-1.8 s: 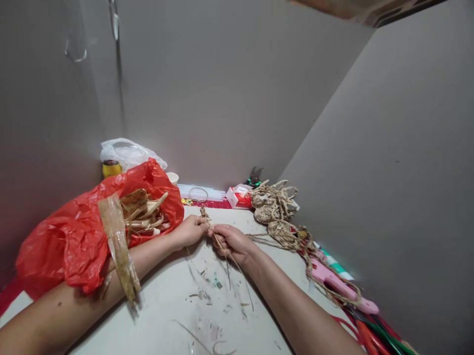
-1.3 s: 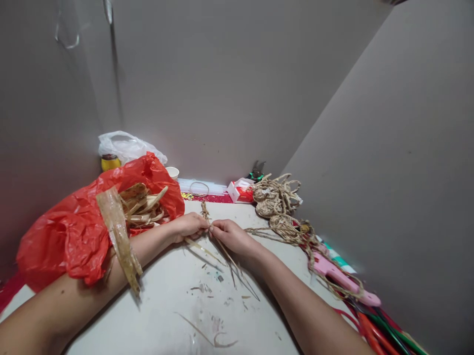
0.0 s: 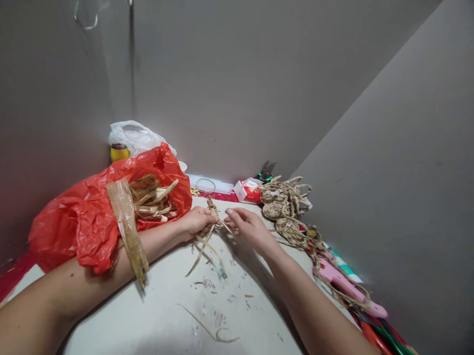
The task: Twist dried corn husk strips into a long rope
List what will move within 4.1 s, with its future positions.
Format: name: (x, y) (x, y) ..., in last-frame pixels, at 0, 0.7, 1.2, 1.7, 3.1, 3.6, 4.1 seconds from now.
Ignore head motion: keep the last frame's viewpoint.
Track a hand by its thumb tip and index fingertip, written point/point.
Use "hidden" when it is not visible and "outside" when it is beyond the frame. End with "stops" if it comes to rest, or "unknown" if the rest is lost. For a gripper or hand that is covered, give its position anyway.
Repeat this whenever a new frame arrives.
wide corn husk piece: (127, 231) (127, 231) (127, 231) (127, 231) (127, 231) (131, 245) (218, 292)
left hand: (222, 220)/(219, 224) (219, 226)/(220, 232) (225, 234)/(227, 236) (218, 222)/(218, 231) (219, 227)/(216, 234) unknown
right hand: (228, 208)/(228, 218) (217, 221)/(225, 231) (218, 227)/(228, 231) (220, 227)/(222, 231) (225, 247)/(232, 261) (120, 202)/(124, 193) (208, 248)/(216, 258)

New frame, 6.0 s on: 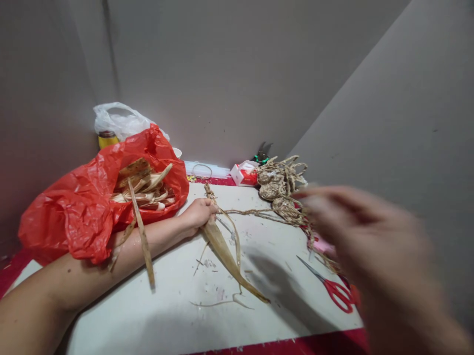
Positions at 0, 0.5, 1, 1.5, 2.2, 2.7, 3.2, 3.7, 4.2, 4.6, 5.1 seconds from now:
wide corn husk piece: (227, 256) (189, 306) (193, 319) stops
split corn husk strip: hidden hidden (239, 231) (233, 241) (234, 237) (212, 239) (209, 246) hidden hidden hidden hidden
left hand: (218, 209)/(216, 212) (218, 207)/(215, 209) (219, 206)/(216, 210) (219, 206)/(218, 210) (222, 206)/(220, 209) (219, 205)/(217, 211) (216, 209)/(217, 215) (219, 218)/(224, 219) (216, 201)/(216, 206) (219, 206)/(220, 211) (221, 210)/(216, 215)
right hand: (272, 236)/(269, 228) (211, 306)/(227, 314) (238, 201)/(239, 198) (220, 209)/(227, 212) (225, 204)/(229, 209) (212, 201)/(220, 215) (216, 206)/(219, 214) (216, 207)/(229, 216) (219, 207)/(221, 210) (220, 210)/(222, 214) (220, 215)/(222, 222)

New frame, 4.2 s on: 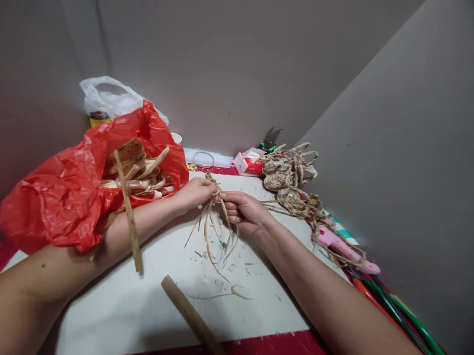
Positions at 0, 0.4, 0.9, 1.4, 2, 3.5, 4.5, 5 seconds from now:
narrow corn husk strip: (130, 213) (130, 213) (130, 213) (130, 213) (130, 213) (130, 213) (130, 213) (114, 233)
left hand: (216, 190)/(215, 195) (219, 196)/(219, 201) stops
right hand: (219, 197)/(221, 200) (220, 200)/(222, 205) (220, 205)/(222, 213) (225, 204)/(227, 214) (219, 212)/(231, 227) (220, 200)/(228, 205) (158, 204)/(160, 211) (143, 188)/(151, 197)

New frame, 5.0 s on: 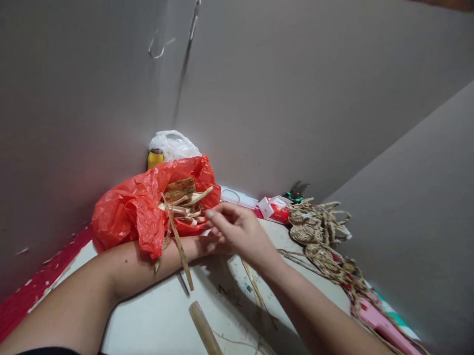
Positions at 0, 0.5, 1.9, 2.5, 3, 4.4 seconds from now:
narrow corn husk strip: (179, 245) (268, 240) (260, 246) (254, 257) (252, 259) hidden
right hand: (205, 215)/(207, 223) (285, 220)/(283, 230) (262, 249)/(264, 254) (256, 249)/(257, 256) (253, 250)/(257, 259) (251, 236)/(256, 250)

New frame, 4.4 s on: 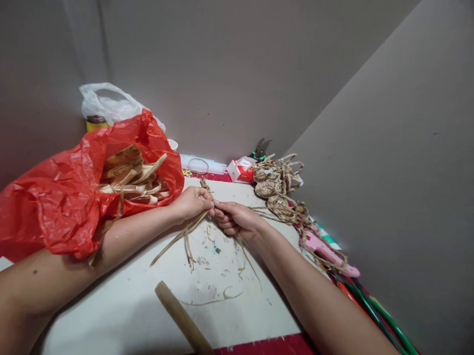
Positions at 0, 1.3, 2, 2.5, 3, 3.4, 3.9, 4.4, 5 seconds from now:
left hand: (214, 206)/(212, 203) (214, 204)/(212, 212) (217, 214)/(210, 217) (217, 211)/(209, 215) (219, 209)/(214, 211) (220, 211)/(215, 216) (213, 217)/(208, 223) (231, 237)/(223, 242) (219, 214)/(216, 223)
right hand: (213, 202)/(219, 215) (215, 209)/(217, 212) (214, 216)/(217, 225) (215, 219)/(213, 232) (210, 270)/(227, 280) (214, 204)/(217, 222) (213, 212)/(222, 222) (214, 216)/(222, 221) (214, 216)/(215, 225)

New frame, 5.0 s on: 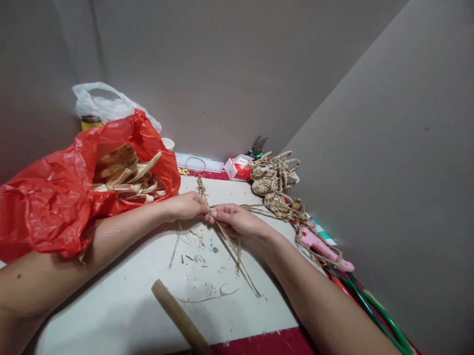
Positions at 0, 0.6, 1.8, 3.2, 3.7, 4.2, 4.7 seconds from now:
right hand: (210, 215)/(211, 223) (214, 218)/(215, 229) (212, 209)/(223, 222) (213, 213)/(215, 219) (217, 220)/(218, 229) (214, 228)/(216, 240) (221, 257)/(244, 273)

